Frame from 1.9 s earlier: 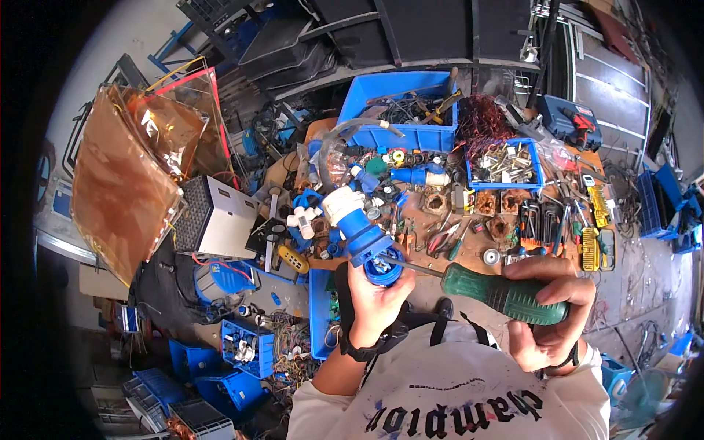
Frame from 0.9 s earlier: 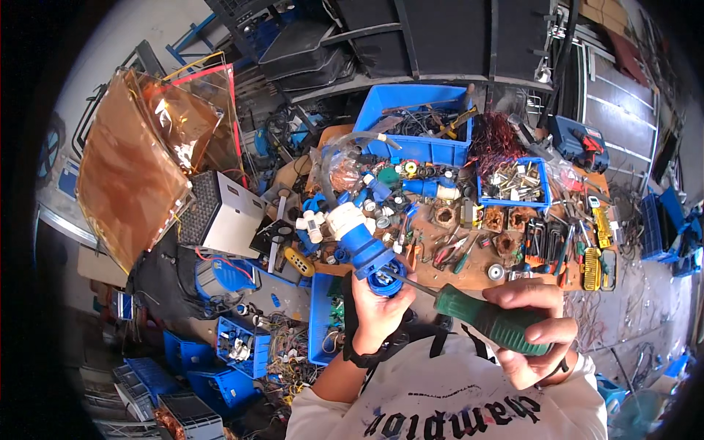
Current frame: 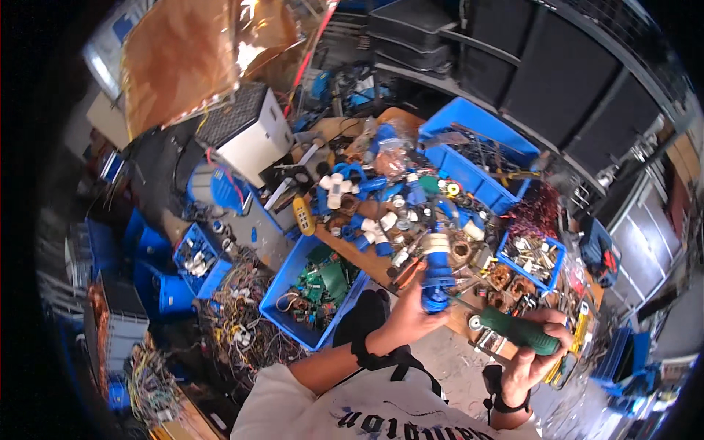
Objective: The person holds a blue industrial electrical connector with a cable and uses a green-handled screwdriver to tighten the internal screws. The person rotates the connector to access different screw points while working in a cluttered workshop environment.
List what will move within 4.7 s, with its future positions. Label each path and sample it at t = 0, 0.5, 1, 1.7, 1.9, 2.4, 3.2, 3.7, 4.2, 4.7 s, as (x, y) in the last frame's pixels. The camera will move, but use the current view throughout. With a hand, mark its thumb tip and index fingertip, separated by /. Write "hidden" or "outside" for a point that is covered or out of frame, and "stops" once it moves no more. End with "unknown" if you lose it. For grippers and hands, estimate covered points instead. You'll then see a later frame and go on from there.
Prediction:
blue industrial connector with cable: (438, 271) (465, 243) (482, 234) (483, 245) (476, 245) (468, 225) (463, 201) stops
green-handled screwdriver: (506, 324) (516, 275) (523, 251) (559, 285) (561, 288) (539, 264) (507, 268) (514, 258) (520, 269) (510, 274)
left hand: (450, 314)/(445, 275) (463, 283)/(465, 251) (481, 264)/(483, 238) (489, 283)/(488, 261) (482, 282)/(480, 260) (471, 264)/(473, 240) (474, 250)/(475, 233) (475, 249)/(481, 215) (480, 247)/(482, 220) (477, 251)/(479, 221)
right hand: (523, 352)/(547, 327) (537, 300)/(555, 284) (543, 266)/(563, 263) (551, 309)/(581, 293) (549, 318)/(576, 294) (521, 291)/(555, 272) (467, 310)/(539, 294) (488, 299)/(550, 286) (490, 321)/(565, 309) (478, 311)/(545, 317)

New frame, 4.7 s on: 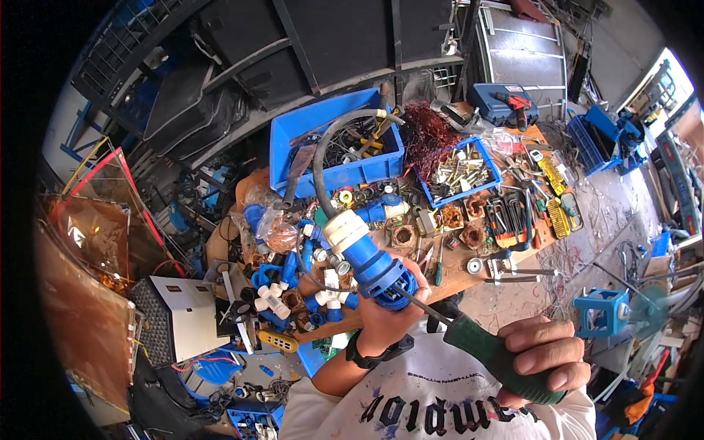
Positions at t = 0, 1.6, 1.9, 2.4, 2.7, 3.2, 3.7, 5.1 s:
blue industrial connector with cable: (366, 258) (373, 267) (372, 267) (371, 263) (370, 261) (367, 259) (366, 259) (347, 261)
green-handled screwdriver: (484, 346) (490, 343) (488, 342) (486, 336) (487, 327) (487, 320) (492, 316) (474, 308)
left hand: (427, 291)/(402, 266) (430, 300)/(406, 273) (429, 299)/(406, 274) (428, 294)/(406, 271) (425, 291)/(404, 268) (422, 287)/(404, 271) (424, 287)/(404, 269) (408, 284)/(378, 260)
right hand: (483, 402)/(549, 381) (487, 404)/(546, 380) (499, 408)/(546, 375) (496, 401)/(548, 369) (501, 390)/(557, 359) (512, 384)/(557, 336) (519, 371)/(561, 324) (490, 364)/(521, 294)

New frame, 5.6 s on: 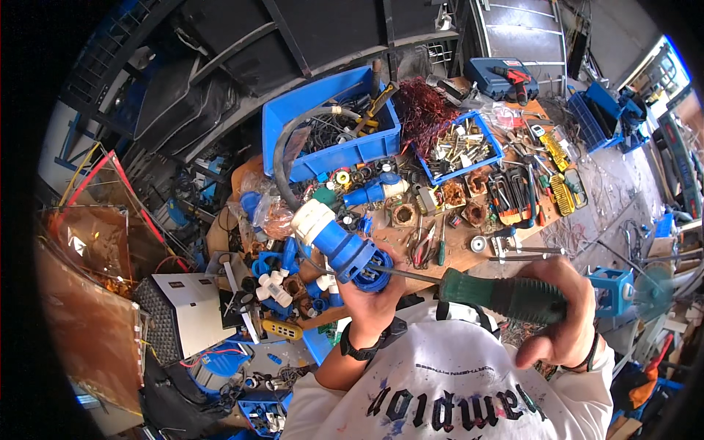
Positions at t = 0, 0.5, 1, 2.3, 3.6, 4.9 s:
blue industrial connector with cable: (338, 244) (335, 245) (336, 251) stops
green-handled screwdriver: (475, 290) (471, 292) (475, 302) (477, 309) (475, 323) (478, 319)
left hand: (406, 266)/(370, 241) (405, 267)/(368, 243) (405, 273)/(370, 249) (406, 276)/(379, 259) (406, 280)/(369, 255) (409, 281)/(373, 253)
right hand: (503, 347)/(524, 286) (499, 339)/(519, 288) (504, 368)/(532, 291) (500, 370)/(524, 315) (501, 361)/(520, 341) (508, 356)/(523, 357)

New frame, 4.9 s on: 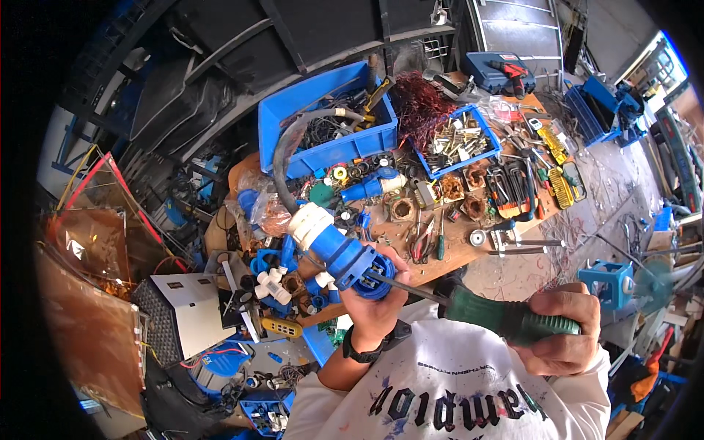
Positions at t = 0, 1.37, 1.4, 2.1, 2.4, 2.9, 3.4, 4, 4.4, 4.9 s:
blue industrial connector with cable: (337, 249) (336, 221) (333, 219) (344, 228) (362, 228) (440, 268) (439, 274) (358, 243) (341, 248) (358, 239)
green-handled screwdriver: (481, 311) (482, 285) (484, 282) (504, 268) (519, 274) (559, 289) (554, 296) (479, 301) (450, 315) (468, 314)
left hand: (409, 274)/(372, 246) (388, 241)/(365, 226) (381, 235)/(361, 222) (344, 219)/(352, 215) (411, 254)/(391, 230) (499, 295)/(468, 260) (504, 300)/(463, 262) (422, 266)/(388, 232) (408, 266)/(371, 234) (413, 266)/(386, 235)
right hand: (512, 348)/(529, 348) (508, 320)/(516, 291) (512, 317)/(521, 288) (527, 301)/(534, 274) (549, 301)/(550, 274) (589, 302)/(584, 278) (585, 307)/(581, 282) (510, 338)/(512, 291) (475, 358)/(483, 311) (493, 342)/(490, 302)

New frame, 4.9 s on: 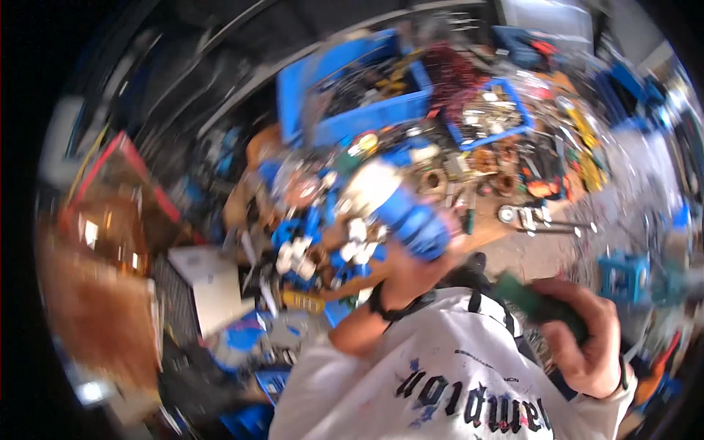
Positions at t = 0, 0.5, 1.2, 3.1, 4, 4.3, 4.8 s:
blue industrial connector with cable: (400, 211) (527, 143) (515, 211) (541, 224) (536, 248) (537, 255) (537, 272)
green-handled screwdriver: (521, 297) (607, 230) (600, 251) (616, 253) (633, 277) (640, 287) (650, 311)
left hand: (458, 242)/(432, 207) (543, 204)/(519, 146) (543, 245)/(521, 217) (569, 244)/(552, 232) (564, 261)/(555, 256) (566, 269)/(557, 261) (567, 278)/(560, 274)
right hand: (546, 328)/(543, 286) (635, 261)/(625, 224) (618, 265)/(612, 241) (632, 269)/(625, 244) (645, 289)/(646, 279) (643, 306)/(658, 277) (646, 345)/(669, 313)

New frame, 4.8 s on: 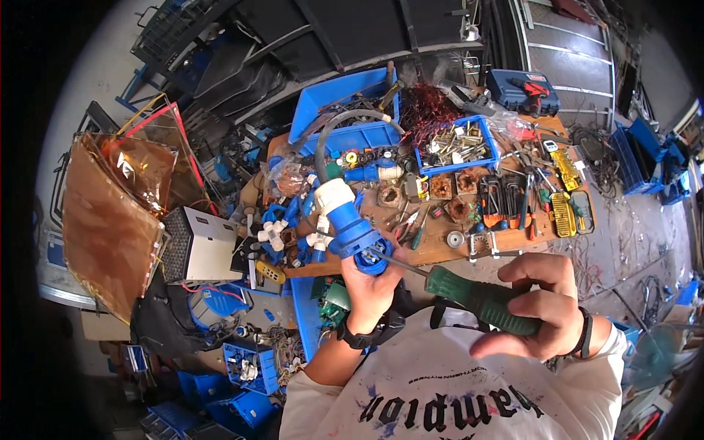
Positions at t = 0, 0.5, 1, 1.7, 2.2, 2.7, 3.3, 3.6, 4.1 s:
blue industrial connector with cable: (350, 224) (314, 249) (313, 241) (291, 187) (288, 180) (288, 186) (284, 188) stops
green-handled screwdriver: (460, 289) (442, 303) (423, 286) (352, 202) (338, 191) (336, 205) (324, 214) (326, 218) (321, 212)
left hand: (399, 251)/(381, 238) (380, 255)/(349, 241) (370, 249)/(339, 236) (329, 193)/(309, 179) (325, 191)/(307, 178) (324, 196)/(308, 184) (319, 202)/(304, 186) stops
right hand: (474, 350)/(505, 307) (475, 380)/(508, 295) (456, 330)/(478, 294) (355, 235)/(386, 195) (335, 216)/(372, 187) (339, 231)/(357, 211) (325, 254)/(340, 214) (330, 253)/(351, 215) (327, 252)/(334, 212)

